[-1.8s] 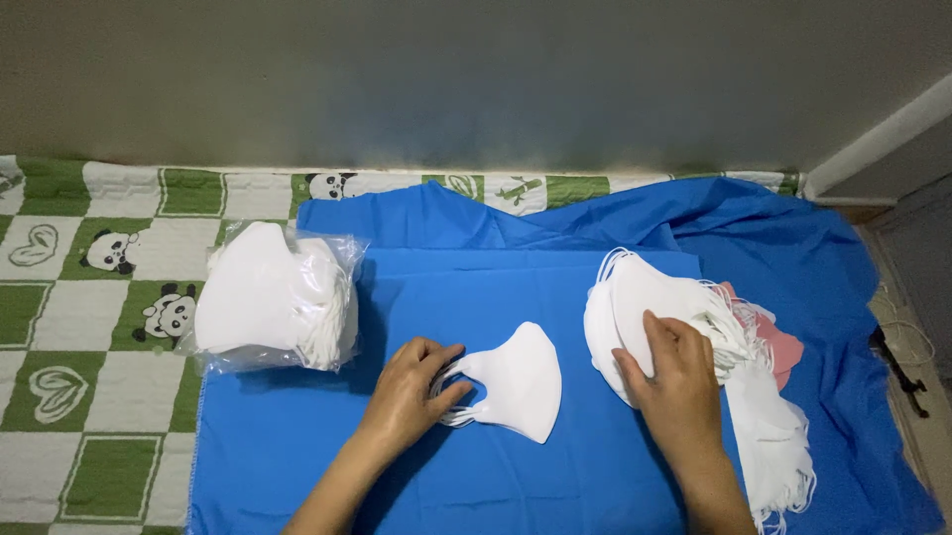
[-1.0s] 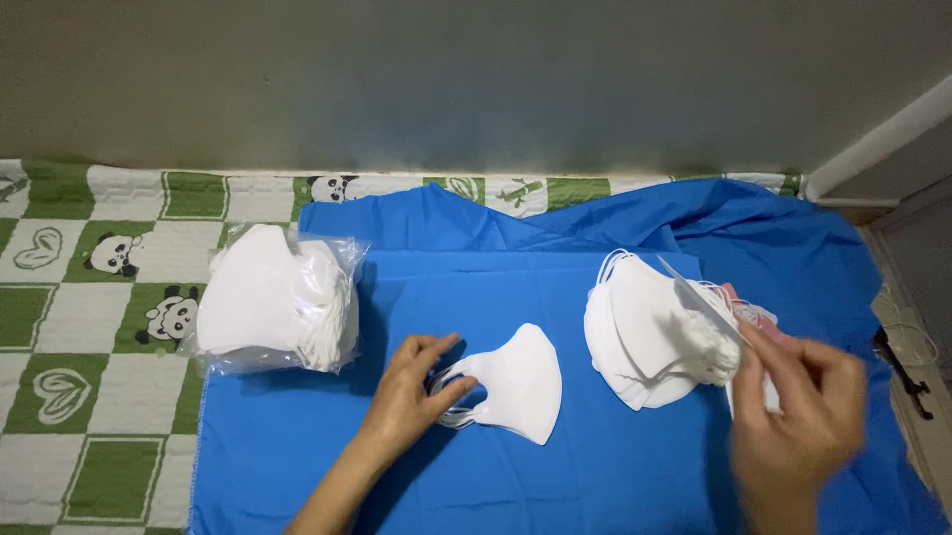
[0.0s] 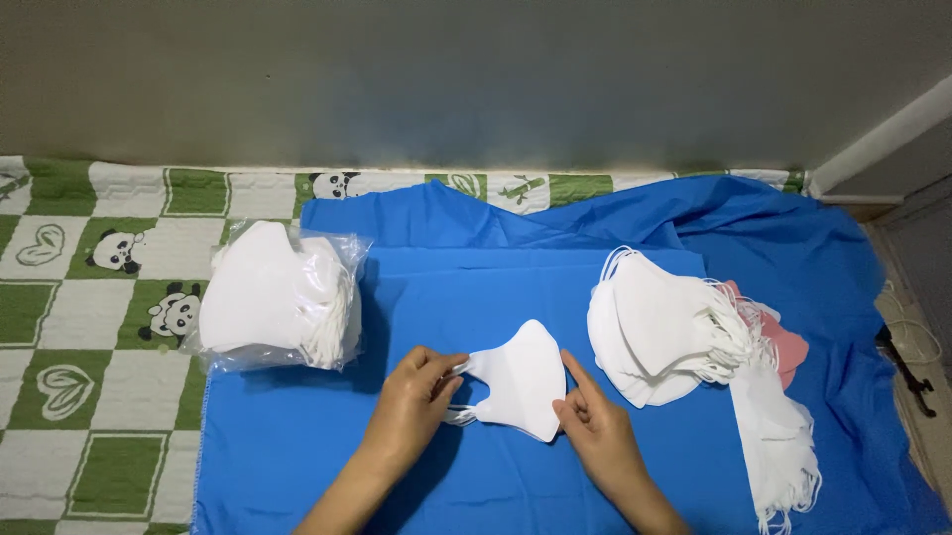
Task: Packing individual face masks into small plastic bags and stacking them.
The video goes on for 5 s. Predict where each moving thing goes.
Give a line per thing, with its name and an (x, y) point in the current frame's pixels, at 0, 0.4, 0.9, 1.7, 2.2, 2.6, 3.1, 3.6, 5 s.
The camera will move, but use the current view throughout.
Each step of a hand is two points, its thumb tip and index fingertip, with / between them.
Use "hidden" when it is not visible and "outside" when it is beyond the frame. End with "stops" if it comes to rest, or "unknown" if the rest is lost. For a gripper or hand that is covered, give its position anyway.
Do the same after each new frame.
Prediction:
white face mask: (657, 311) (657, 311) (657, 311) (655, 307) (717, 316) (565, 399) (523, 378) stops
white face mask: hidden hidden hidden hidden (657, 310) (657, 310) (657, 310) (657, 310) (680, 361)
left hand: (457, 383)/(465, 359) (452, 383)/(464, 358) (461, 387)/(462, 353) (466, 391)/(463, 350) (472, 390)/(460, 340) (502, 451)/(493, 347) (455, 379)/(459, 357) (452, 384)/(462, 360) (490, 407)/(463, 324)
right hand: (557, 408)/(568, 355) (554, 411)/(562, 361) (614, 384)/(623, 344) (635, 350)/(654, 310) (753, 347)/(756, 329) (624, 423)/(618, 407) (557, 404)/(569, 357) (555, 407)/(561, 365) (723, 408)/(725, 399)

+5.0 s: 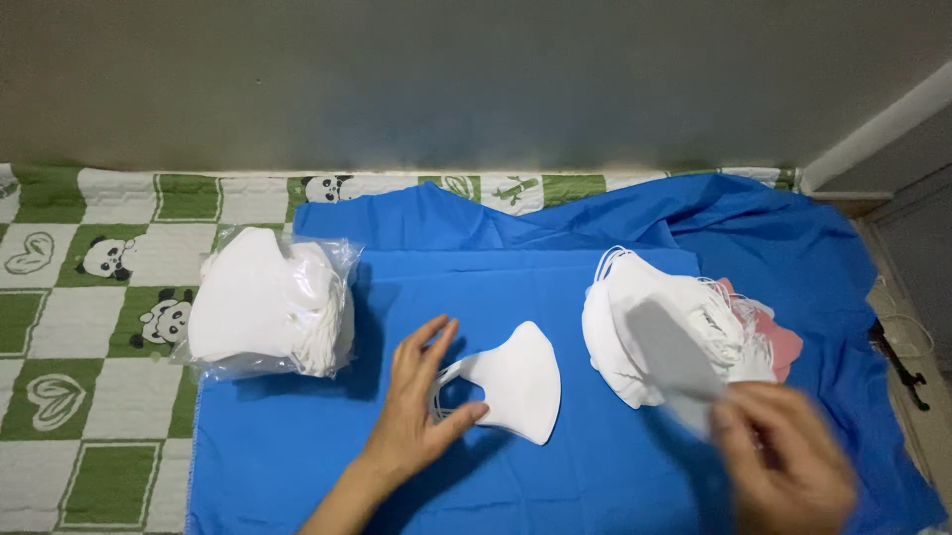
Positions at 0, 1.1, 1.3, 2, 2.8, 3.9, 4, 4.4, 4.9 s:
white face mask: (675, 361) (518, 385) (517, 384) (519, 385) (519, 385) hidden hidden hidden hidden
white face mask: hidden (651, 313) (651, 313) (649, 308) (729, 301) (521, 385) stops
left hand: (486, 410)/(458, 327) (446, 391)/(456, 366) (446, 388)/(454, 368) (460, 399)/(455, 360) (465, 393)/(449, 344) (449, 392)/(456, 359) (448, 393)/(457, 361) (449, 394)/(453, 363) (475, 394)/(448, 349)
right hand: (719, 408)/(720, 399) (550, 411)/(561, 366) (549, 410)/(561, 364) (618, 348)/(641, 311) (773, 343)/(779, 331) (554, 408)/(560, 362) (555, 408)/(559, 362) (564, 406)/(567, 363) (621, 353)/(641, 316)

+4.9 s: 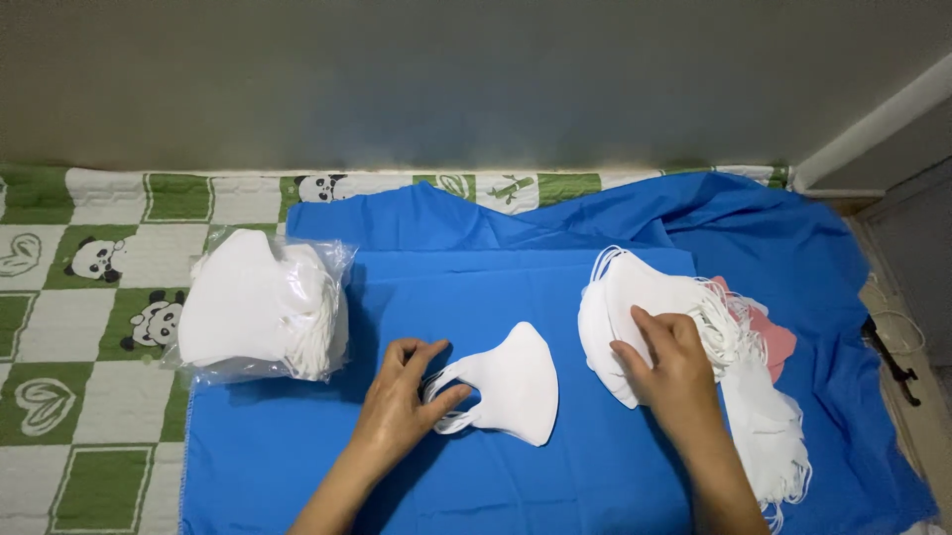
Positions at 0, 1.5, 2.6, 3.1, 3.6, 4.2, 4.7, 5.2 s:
white face mask: (646, 306) (519, 381) (518, 384) (518, 384) (518, 384) hidden hidden hidden
white face mask: hidden (646, 308) (646, 308) (646, 304) (742, 305) (534, 380) (520, 382) (520, 382)
left hand: (471, 392)/(443, 348) (450, 384)/(454, 358) (454, 392)/(448, 356) (459, 391)/(448, 354) (466, 386)/(451, 337) (457, 392)/(462, 363) (447, 394)/(450, 362) (451, 393)/(448, 358)
right hand: (616, 349)/(635, 312) (556, 405)/(565, 357) (631, 369)/(643, 332) (620, 350)/(641, 310) (777, 358)/(782, 350) (568, 406)/(575, 363) (550, 412)/(561, 359) (582, 395)/(592, 349)

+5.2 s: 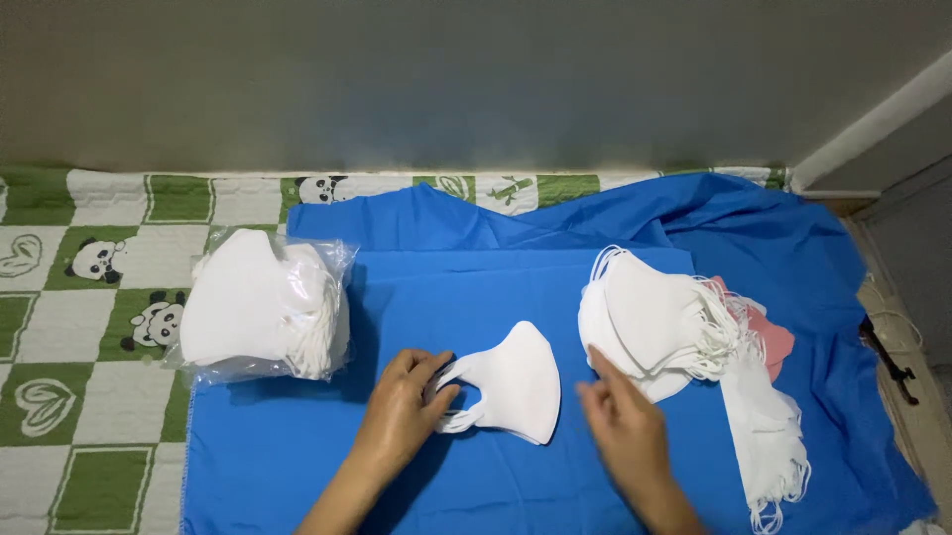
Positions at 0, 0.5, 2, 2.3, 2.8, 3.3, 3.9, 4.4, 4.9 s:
white face mask: (647, 309) (647, 304) (522, 383) stops
right hand: (582, 394)/(592, 349) (619, 342)/(643, 309) (552, 414)/(566, 364) (550, 412)/(563, 363) (548, 412)/(562, 365) (549, 411)/(569, 365) (623, 341)/(638, 308) (626, 338)/(637, 305) (664, 322)/(665, 307)

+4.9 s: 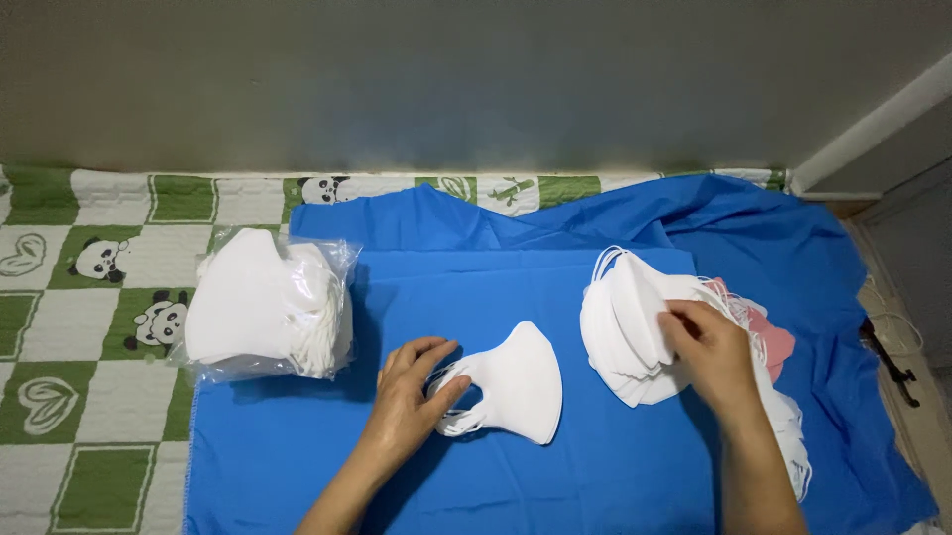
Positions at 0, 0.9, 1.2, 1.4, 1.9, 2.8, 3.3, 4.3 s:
white face mask: (641, 311) (525, 383) (524, 383) (521, 384) (519, 383) (522, 382) (522, 382) hidden
white face mask: hidden (652, 309) (652, 309) (652, 309) (652, 309) (651, 304) (651, 306) (531, 380)
left hand: (468, 383)/(455, 349) (456, 390)/(461, 358) (454, 385)/(459, 359) (450, 386)/(461, 362) (460, 393)/(461, 349) (460, 403)/(466, 343) (456, 399)/(466, 351) (465, 403)/(464, 354)
right hand: (664, 322)/(665, 307) (562, 402)/(566, 365) (555, 405)/(565, 359) (552, 406)/(560, 362) (549, 405)/(553, 362) (622, 350)/(637, 316) (629, 341)/(642, 318) (575, 407)/(574, 380)

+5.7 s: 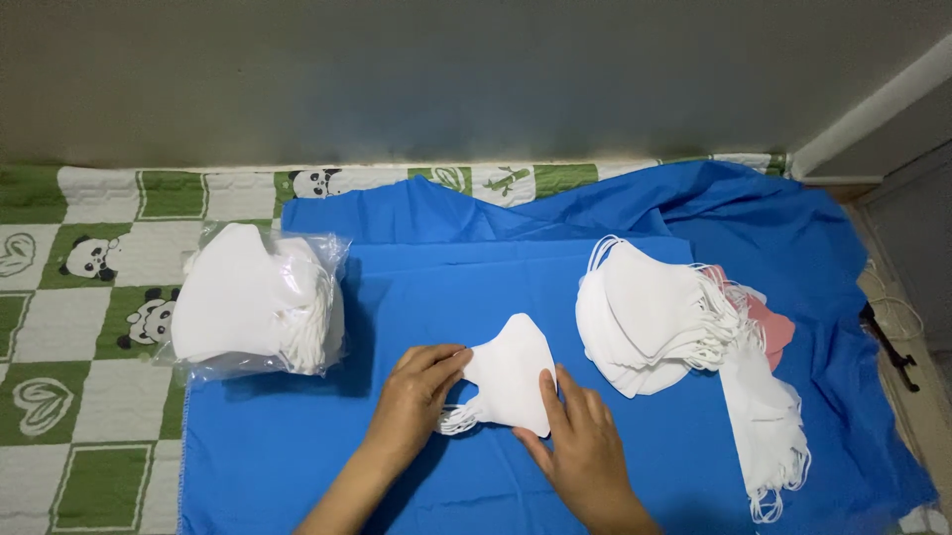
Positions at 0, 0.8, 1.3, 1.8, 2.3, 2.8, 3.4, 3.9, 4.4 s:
white face mask: (650, 299) (648, 292) (636, 301) (555, 387) (521, 381) (513, 372) (510, 373) (518, 376) (518, 376)
left hand: (462, 379)/(468, 356) (464, 378)/(463, 342) (465, 380)/(461, 341) (456, 432)/(471, 345) (450, 385)/(455, 357) (445, 377)/(447, 355) (443, 384)/(445, 358) (455, 376)/(442, 343) (457, 376)/(447, 343)
right hand: (518, 434)/(545, 374) (633, 320)/(641, 299) (664, 313)/(666, 300) (613, 414)/(611, 392) (556, 408)/(570, 363) (552, 396)/(556, 359) (549, 396)/(550, 361) (611, 336)/(638, 300) (671, 310)/(672, 298)

